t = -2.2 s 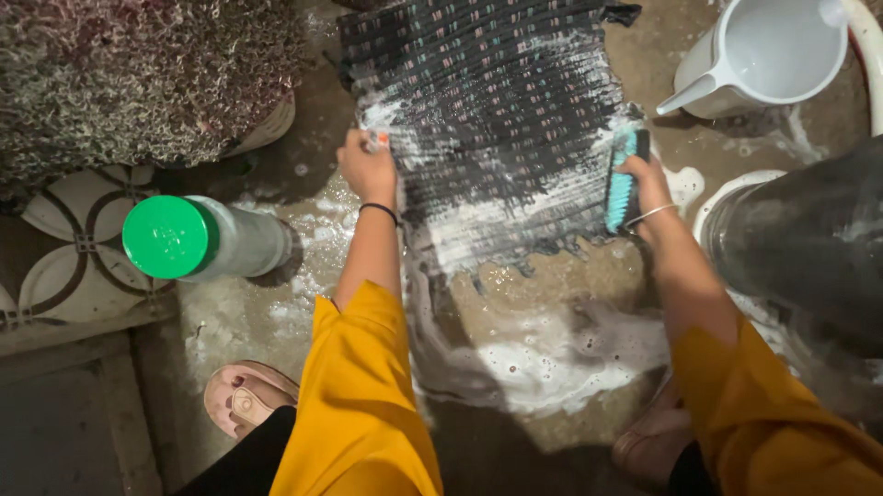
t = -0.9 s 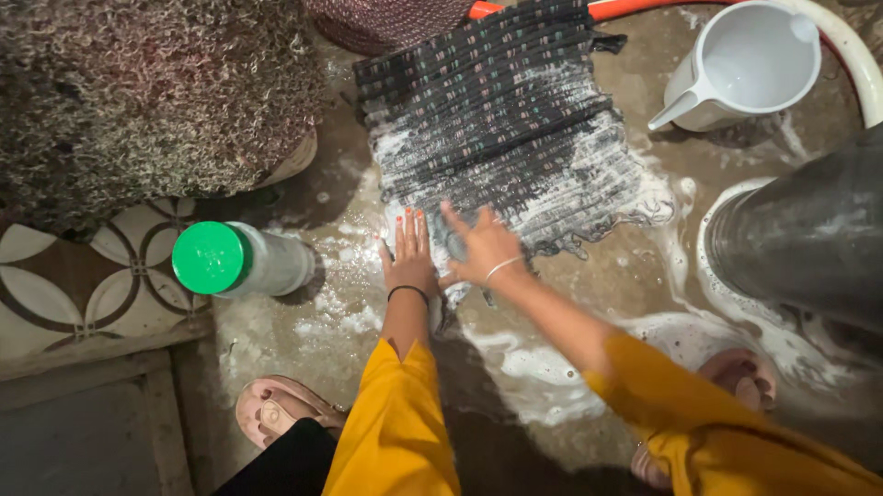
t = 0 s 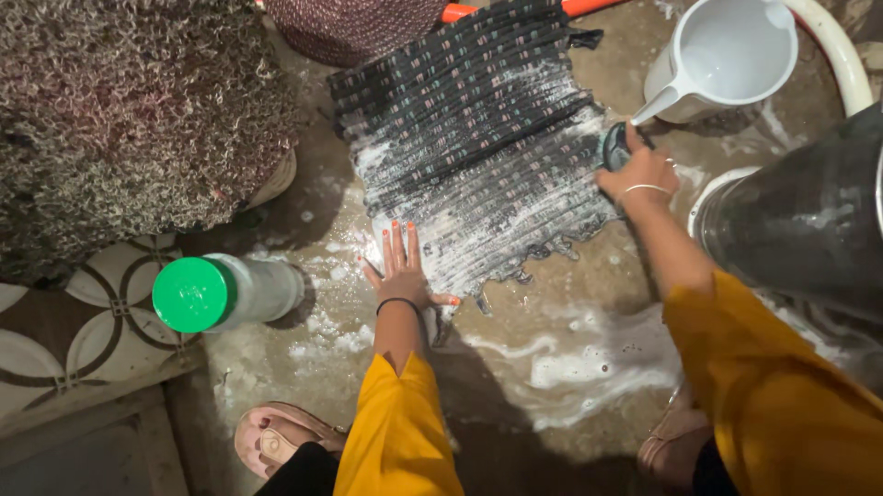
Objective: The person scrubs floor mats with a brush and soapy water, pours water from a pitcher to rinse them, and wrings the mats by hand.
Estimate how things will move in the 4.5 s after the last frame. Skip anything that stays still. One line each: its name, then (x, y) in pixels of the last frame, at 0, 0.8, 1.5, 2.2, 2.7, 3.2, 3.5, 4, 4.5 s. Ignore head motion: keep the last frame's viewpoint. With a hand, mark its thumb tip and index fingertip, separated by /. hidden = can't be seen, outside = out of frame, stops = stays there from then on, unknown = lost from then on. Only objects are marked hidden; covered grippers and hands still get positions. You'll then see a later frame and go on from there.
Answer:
black scrub brush with turquoise bristles: (624, 163) (487, 250) (482, 276) (558, 221) (476, 266) (491, 274) (649, 211) (469, 282) (419, 307)
left hand: (458, 308)/(407, 227) (460, 307)/(410, 225) (468, 308)/(416, 227) (463, 307)/(411, 227) (456, 304)/(408, 224) (464, 304)/(414, 223) (467, 309)/(414, 226) (385, 254)/(402, 216) (382, 244)/(395, 212)
right hand: (585, 178)/(617, 131) (475, 283)/(494, 218) (497, 298)/(484, 236) (540, 222)/(553, 188) (485, 297)/(475, 232) (487, 301)/(483, 236) (622, 230)/(650, 169) (473, 303)/(464, 248) (420, 325)/(414, 273)

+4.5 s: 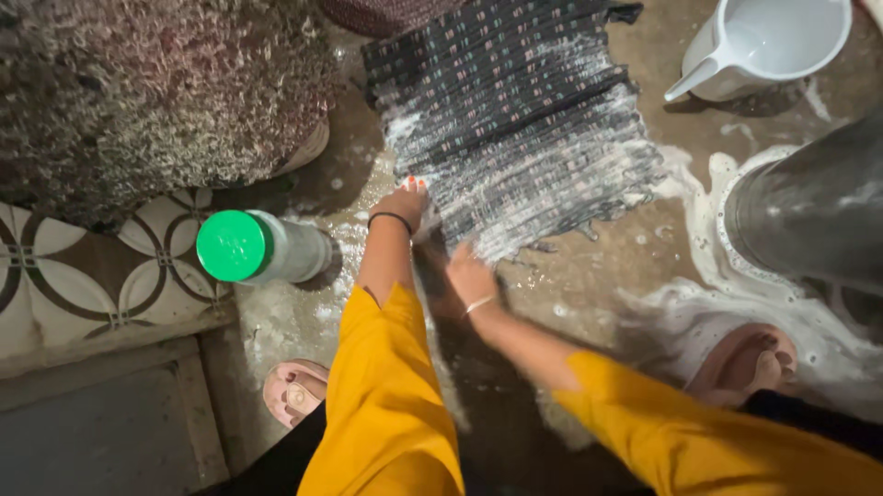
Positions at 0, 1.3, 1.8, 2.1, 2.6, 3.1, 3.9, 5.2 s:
black scrub brush with turquoise bristles: (444, 273) (440, 222) (479, 201) (545, 168) (465, 227) (438, 264) (567, 202) (642, 178)
left hand: (409, 213)/(423, 182) (400, 219)/(419, 188) (409, 206)/(415, 192) (419, 184)/(401, 188) (424, 186)/(408, 193) (420, 199)/(417, 191) (437, 236)/(418, 180) (428, 243)/(418, 172)
right hand: (444, 290)/(441, 239) (450, 242)/(443, 178) (477, 213)/(503, 161) (524, 192)/(540, 136) (470, 232)/(484, 189) (440, 271)/(435, 222) (547, 219)/(564, 169) (599, 196)/(627, 145)

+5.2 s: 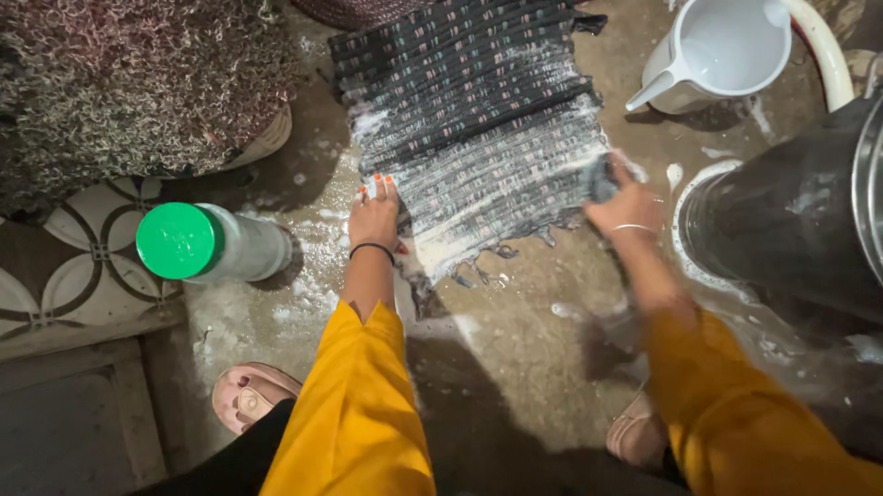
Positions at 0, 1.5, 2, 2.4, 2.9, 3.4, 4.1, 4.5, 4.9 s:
black scrub brush with turquoise bristles: (608, 190) (447, 212) (518, 154) (598, 154) (504, 215) (464, 231) (496, 203) (467, 208) (614, 153)
left hand: (397, 249)/(387, 177) (390, 233)/(394, 181) (390, 246)/(391, 180) (403, 256)/(394, 177) stops
right hand: (567, 207)/(595, 157) (457, 230)/(459, 166) (490, 186)/(513, 114) (570, 177)/(599, 126) (502, 236)/(506, 176) (470, 249)/(468, 187) (492, 229)/(506, 169) (461, 230)/(472, 163) (576, 170)/(618, 117)

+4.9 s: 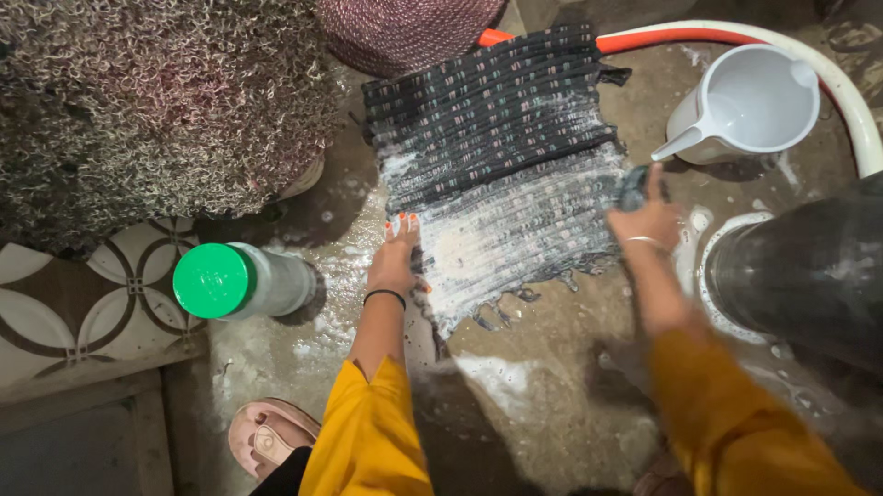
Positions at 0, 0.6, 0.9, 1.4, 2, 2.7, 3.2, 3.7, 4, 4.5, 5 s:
dark woven floor mat: (497, 168) (498, 166) (503, 179) (492, 202) (508, 271) (511, 184) stops
black scrub brush with turquoise bristles: (635, 201) (630, 248) (666, 253) (622, 254) (644, 275) (627, 211) (556, 230) (667, 274) (626, 280) (646, 254) (659, 228)
left hand: (418, 291)/(415, 216) (464, 256)/(459, 238) (505, 285)/(501, 262) (509, 322)/(503, 317) (507, 356)/(486, 303) (506, 247)/(449, 213) (499, 195)/(440, 152) (526, 240)/(475, 167) (550, 265)/(487, 198) stops
right hand: (598, 215)/(639, 167) (604, 262)/(641, 209) (652, 249)/(697, 210) (606, 262)/(641, 205) (619, 279)/(674, 233) (602, 223)/(657, 175) (535, 254)/(557, 197) (633, 283)/(677, 241) (608, 298)/(637, 244) (614, 276)/(633, 218) (624, 246)/(655, 189)

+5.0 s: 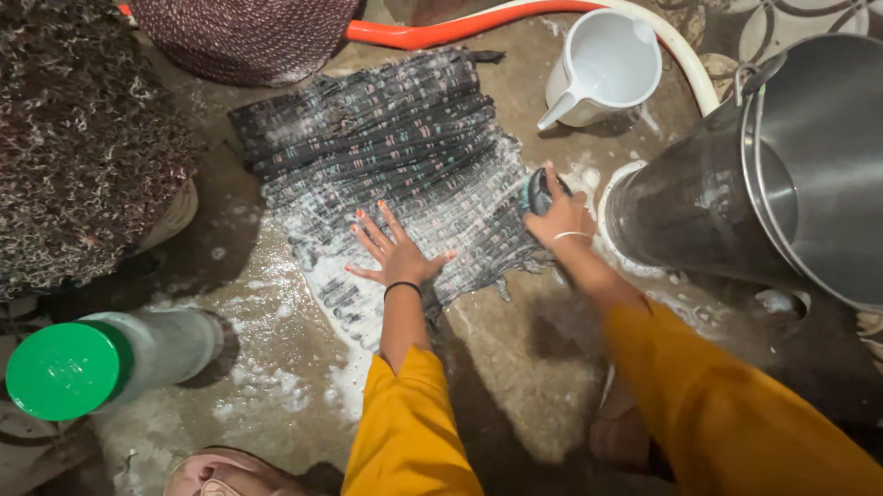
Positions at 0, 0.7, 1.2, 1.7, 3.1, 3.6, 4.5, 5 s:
black scrub brush with turquoise bristles: (546, 201) (496, 231) (478, 210) (472, 169) (471, 205) (471, 205) (471, 205) (400, 258)
white plastic pitcher: (604, 68) (604, 68) (604, 68) (604, 68) (593, 42) (437, 72) (602, 55) (602, 55)
left hand: (457, 258)/(377, 205) (455, 261)/(378, 206) (452, 255)/(379, 199) (453, 270)/(381, 198) (450, 271)/(374, 205) (450, 268)/(374, 202) (450, 269)/(372, 201) (389, 306)/(318, 232)
right hand: (519, 225)/(535, 165) (503, 253)/(489, 194) (475, 238)/(471, 171) (469, 202)/(468, 135) (571, 83)/(554, 85) (459, 137)/(481, 106) (525, 139)/(531, 136) (392, 271)/(392, 222)

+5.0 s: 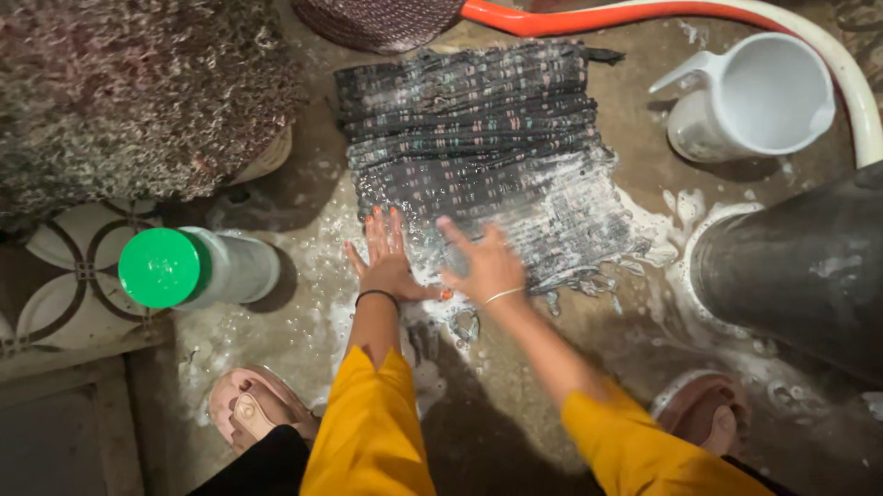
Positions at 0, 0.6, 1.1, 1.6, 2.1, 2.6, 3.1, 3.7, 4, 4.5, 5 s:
black scrub brush with turquoise bristles: (466, 256) (461, 231) (435, 246) (435, 253) (460, 232) (495, 214) (537, 226) (473, 269) (567, 218) (597, 225) (597, 225)
white plastic pitcher: (753, 101) (753, 101) (753, 101) (753, 101) (753, 101) (753, 101) (753, 101) (753, 101) (753, 101) (774, 74) hidden
left hand: (441, 298)/(392, 209) (435, 311)/(389, 215) (440, 312)/(397, 212) (441, 309)/(393, 209) (443, 309)/(397, 205) (436, 308)/(395, 205) (433, 307)/(393, 206) (437, 307)/(391, 205) (439, 309)/(391, 205) (441, 310)/(395, 203) (522, 223)/(497, 135)
right hand: (453, 266)/(466, 217) (438, 247)/(455, 195) (436, 253)/(449, 195) (435, 264)/(447, 208) (462, 230)/(477, 175) (486, 228)/(524, 170) (516, 245)/(552, 201) (468, 274)/(490, 212) (539, 236)/(564, 179) (709, 105)/(742, 106) unknown

